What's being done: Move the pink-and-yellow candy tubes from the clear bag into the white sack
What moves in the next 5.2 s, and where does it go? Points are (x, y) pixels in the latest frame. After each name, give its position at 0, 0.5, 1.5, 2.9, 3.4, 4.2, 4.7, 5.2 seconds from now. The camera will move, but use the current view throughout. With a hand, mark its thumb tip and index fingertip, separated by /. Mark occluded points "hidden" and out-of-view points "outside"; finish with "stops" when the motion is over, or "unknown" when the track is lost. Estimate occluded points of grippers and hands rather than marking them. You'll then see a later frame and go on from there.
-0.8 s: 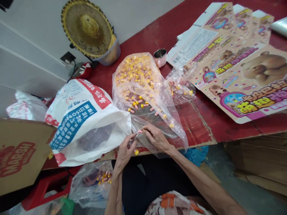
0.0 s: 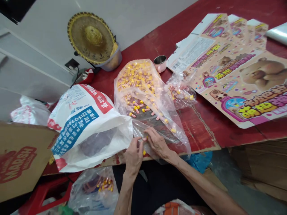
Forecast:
small bunch of pink-and-yellow candy tubes: (143, 152) (145, 150) (146, 144) stops

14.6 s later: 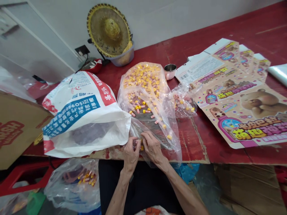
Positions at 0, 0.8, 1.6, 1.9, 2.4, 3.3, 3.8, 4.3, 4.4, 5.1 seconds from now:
left hand: (139, 140)/(138, 139) (140, 140)/(141, 140) (138, 141)/(138, 140) (139, 141)/(138, 140) (138, 141)/(137, 140) (135, 141)/(135, 140) (133, 140)/(131, 137) (137, 141)/(136, 140) (136, 141)/(136, 140) (137, 142)/(137, 142)

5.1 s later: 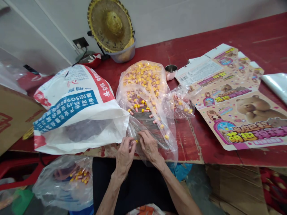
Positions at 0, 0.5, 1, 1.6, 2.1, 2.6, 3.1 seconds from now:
small bunch of pink-and-yellow candy tubes: (134, 143) (133, 143) (131, 141) (129, 145) (133, 145) (125, 150) hidden
left hand: (134, 141)/(134, 141) (134, 140)/(133, 139) (133, 140)/(132, 140) (130, 139)/(130, 140) (138, 144)/(138, 143) (122, 143)/(126, 144) (133, 143)/(135, 141)

